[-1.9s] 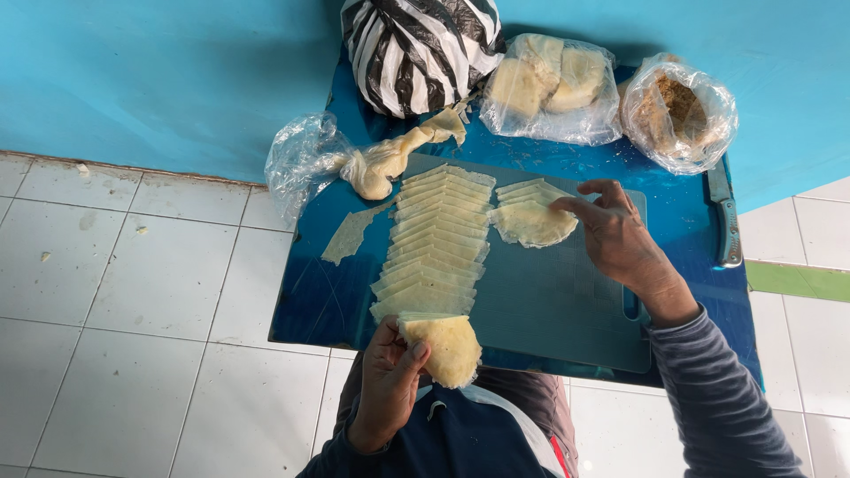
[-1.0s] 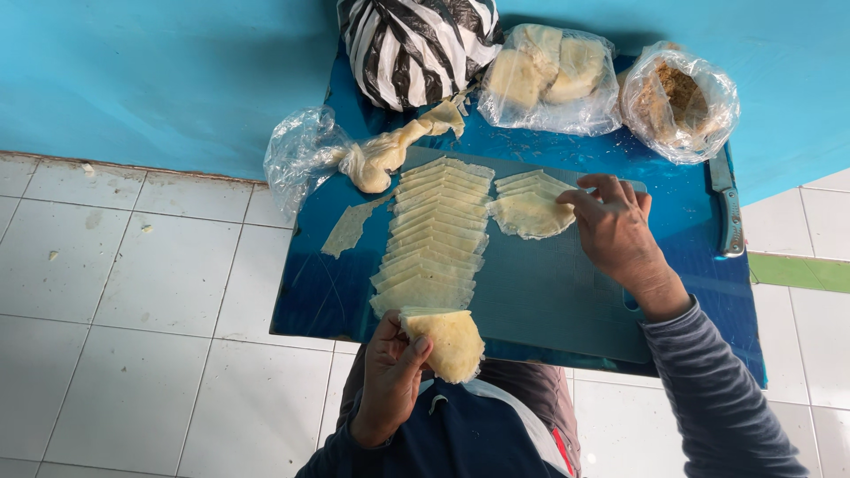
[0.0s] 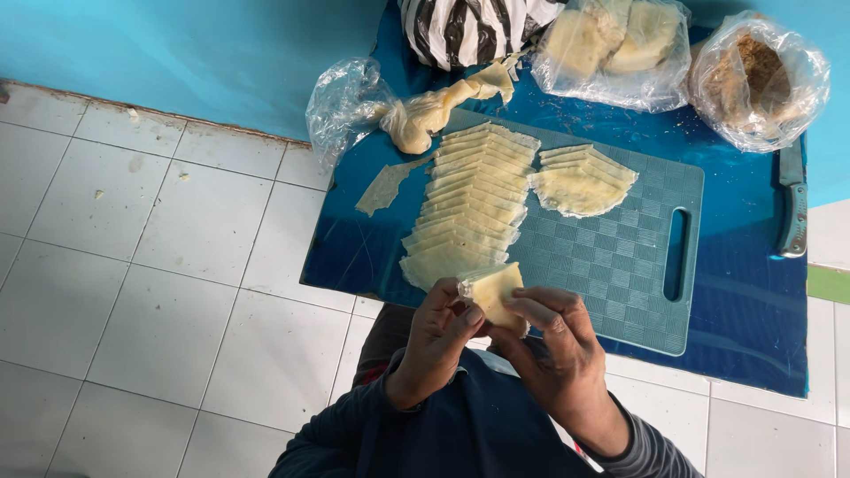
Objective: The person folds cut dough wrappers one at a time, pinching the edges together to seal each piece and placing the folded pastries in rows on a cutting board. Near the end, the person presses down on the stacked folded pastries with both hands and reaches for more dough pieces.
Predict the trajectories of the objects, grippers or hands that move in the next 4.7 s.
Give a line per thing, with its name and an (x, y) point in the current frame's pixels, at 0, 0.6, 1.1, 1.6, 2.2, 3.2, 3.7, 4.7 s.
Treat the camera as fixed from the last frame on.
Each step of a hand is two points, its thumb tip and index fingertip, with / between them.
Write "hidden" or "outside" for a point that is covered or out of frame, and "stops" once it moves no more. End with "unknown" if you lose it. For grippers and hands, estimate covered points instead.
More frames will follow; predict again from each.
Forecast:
stack of dough wrappers: (495, 295) (489, 305) (489, 308) (492, 309) (487, 325) (458, 310) (463, 309) (484, 318)
thin dough wrapper: hidden hidden (508, 343) (510, 339) (529, 310) (583, 197) (579, 199) (577, 208)
left hand: (476, 312)/(480, 287) (486, 327)/(481, 296) (495, 336)/(488, 302) (491, 338)/(486, 304) (480, 335)/(475, 307) (444, 313)/(438, 291) (452, 312)/(445, 290) (475, 323)/(472, 303)
right hand: (489, 335)/(513, 299) (523, 335)/(515, 324) (523, 338)/(516, 331) (528, 334)/(523, 326) (544, 312)/(536, 301) (568, 220)/(562, 196) (558, 231)/(551, 202) (544, 309)/(531, 298)

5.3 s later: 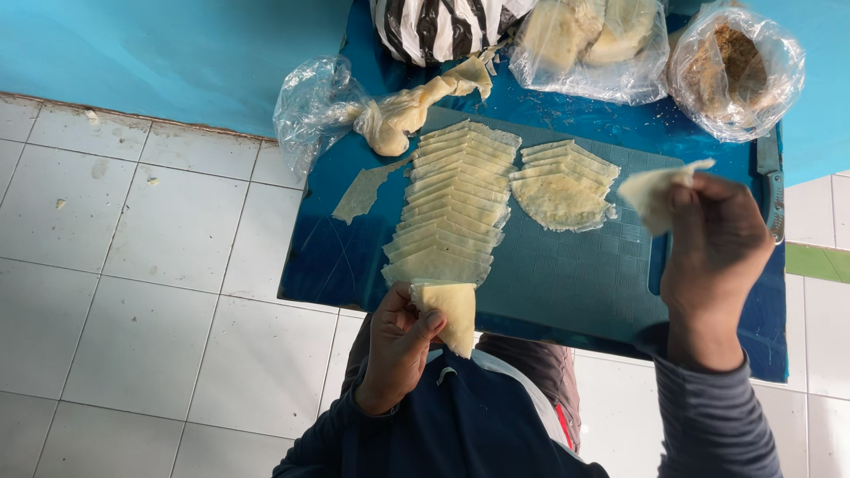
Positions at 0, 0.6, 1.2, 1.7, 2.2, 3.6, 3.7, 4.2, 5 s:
stack of dough wrappers: (450, 312) (452, 313) (465, 311) (479, 307) (473, 309) (428, 327) (428, 325) (427, 317) (463, 316)
thin dough wrapper: (657, 193) (563, 198) (559, 209) (559, 209) (559, 209) (559, 209) (559, 209) hidden hidden
thin dough wrapper: hidden hidden hidden hidden hidden (640, 200) (626, 201) (561, 207) (559, 220)
left hand: (434, 315)/(433, 294) (435, 315)/(432, 294) (449, 313)/(449, 295) (465, 317)/(470, 304) (486, 334)/(474, 312) (406, 332)/(405, 306) (407, 332)/(405, 304) (409, 323)/(409, 299) (447, 319)/(448, 299)
right hand: (672, 192)/(675, 190) (551, 225)/(546, 202) (534, 246)/(541, 223) (482, 345)/(505, 308) (488, 331)/(500, 314) (644, 202)/(652, 200) (599, 198)/(602, 196) (544, 231)/(540, 208) (506, 306)/(512, 275)

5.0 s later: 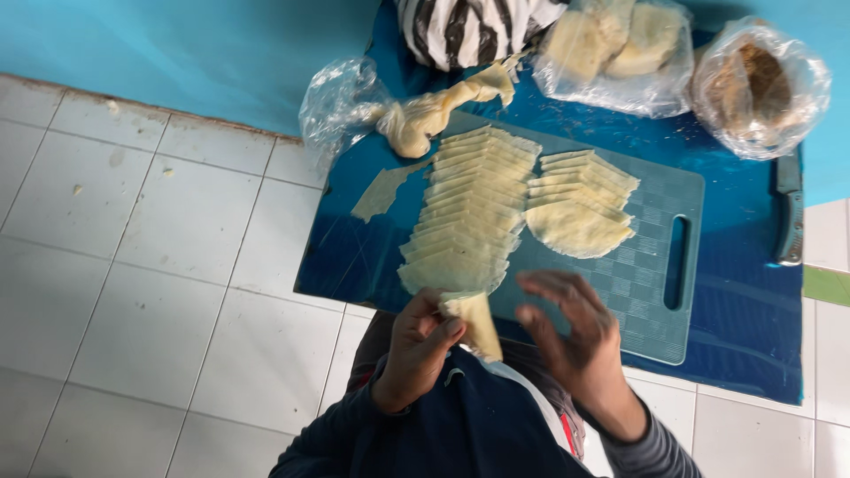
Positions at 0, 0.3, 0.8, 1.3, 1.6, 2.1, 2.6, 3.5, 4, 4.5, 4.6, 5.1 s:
stack of dough wrappers: (471, 320) (486, 316) (478, 324) (462, 337) (425, 327) (425, 322) (434, 322) (483, 321) stops
thin dough wrapper: hidden hidden (503, 322) (541, 301) (629, 242) (571, 222) (569, 226) (570, 235) stops
left hand: (456, 322)/(457, 302) (473, 329)/(480, 318) (467, 326)/(471, 314) (421, 327)/(435, 309) (388, 314)/(399, 305) (391, 310)/(401, 302) (402, 311)/(413, 300) (478, 340)/(479, 316) (481, 349)/(476, 321) (478, 350)/(476, 323) (478, 348)/(476, 322) (474, 340)/(473, 316)
right hand: (516, 313)/(524, 282) (489, 348)/(510, 313) (519, 329)/(513, 312) (567, 302)/(555, 288) (651, 243)/(644, 236) (558, 246)/(561, 223) (540, 256)/(542, 225) (509, 343)/(509, 321) (508, 352)/(503, 346) (504, 351)/(496, 345) (505, 350)/(497, 344) (498, 362)/(501, 348)

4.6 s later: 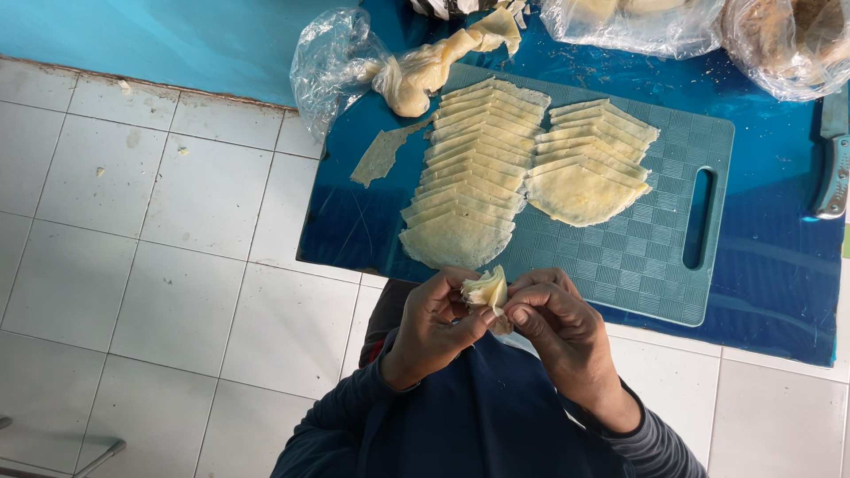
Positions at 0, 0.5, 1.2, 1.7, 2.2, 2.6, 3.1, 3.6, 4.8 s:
stack of dough wrappers: (486, 292) (488, 288) (485, 294) (455, 311) (425, 302) (423, 300) (432, 303) (453, 291) (449, 291)
thin dough wrapper: hidden hidden (501, 322) (512, 317) (680, 189) (581, 197) (575, 200) stops
left hand: (489, 314)/(487, 289) (484, 306)/(483, 283) (486, 308)/(484, 287) (432, 304)/(436, 280) (405, 296)/(408, 271) (406, 297)/(407, 272) (414, 301)/(414, 278) (441, 291)/(442, 269) (415, 286)/(415, 265)
right hand: (516, 316)/(508, 310) (509, 328)/(511, 314) (503, 333)/(510, 298) (538, 303)/(523, 289) (671, 193)/(680, 190) (563, 220)/(565, 197) (551, 223)/(553, 199) (534, 241)/(552, 217) (683, 240)/(678, 229)

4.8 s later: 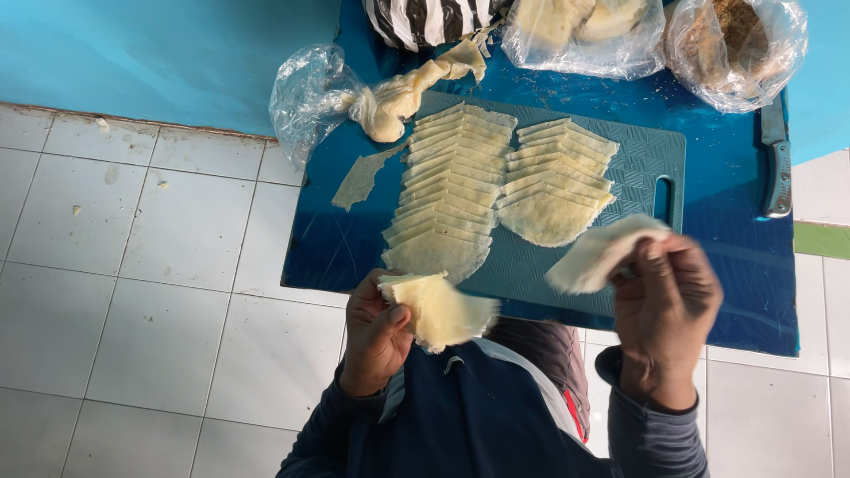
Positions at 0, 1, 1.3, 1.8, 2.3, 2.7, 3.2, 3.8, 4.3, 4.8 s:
stack of dough wrappers: (436, 309) (412, 307) (412, 309) (415, 308) (417, 308) (464, 304) (465, 298) (442, 318) (416, 313) (412, 313)
thin dough wrapper: (600, 255) (544, 226) (536, 233) (539, 235) (540, 231) (546, 227) (546, 227) (546, 227) (546, 227) hidden
thin dough wrapper: hidden hidden hidden hidden hidden hidden hidden (517, 294) (622, 219) (551, 237)
left hand: (401, 307)/(400, 285) (393, 311)/(389, 293) (393, 313)/(389, 295) (395, 313)/(391, 294) (399, 312)/(397, 293) (451, 310)/(452, 297) (469, 324)/(457, 309) (420, 325)/(419, 308) (389, 313)/(393, 298) (388, 313)/(390, 299)
right hand: (653, 246)/(648, 236) (527, 248)/(529, 221) (535, 239)/(544, 224) (554, 227)/(564, 221) (560, 220)/(573, 209) (485, 339)/(500, 299) (476, 333)/(487, 304) (555, 277)/(543, 266) (592, 224)/(593, 219) (532, 259)/(534, 240)

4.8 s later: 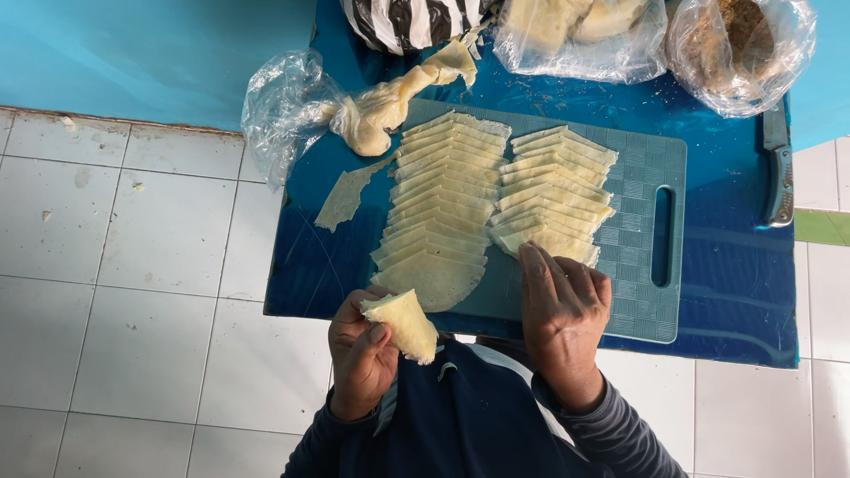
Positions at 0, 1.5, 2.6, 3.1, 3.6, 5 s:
stack of dough wrappers: (404, 323) (468, 312) (465, 311) (457, 318) (443, 341) (443, 368)
thin dough wrapper: hidden hidden hidden (488, 312) (540, 307) (540, 265)
left hand: (379, 325)/(381, 309) (470, 338)/(464, 313) (476, 331)/(463, 315) (458, 325)/(452, 312) (393, 335)/(397, 321) (406, 352)/(417, 347)
right hand: (526, 264)/(528, 246) (488, 336)/(492, 319) (488, 341)/(483, 324) (527, 316)/(506, 303) (576, 295)/(570, 278) (509, 380)/(504, 292)

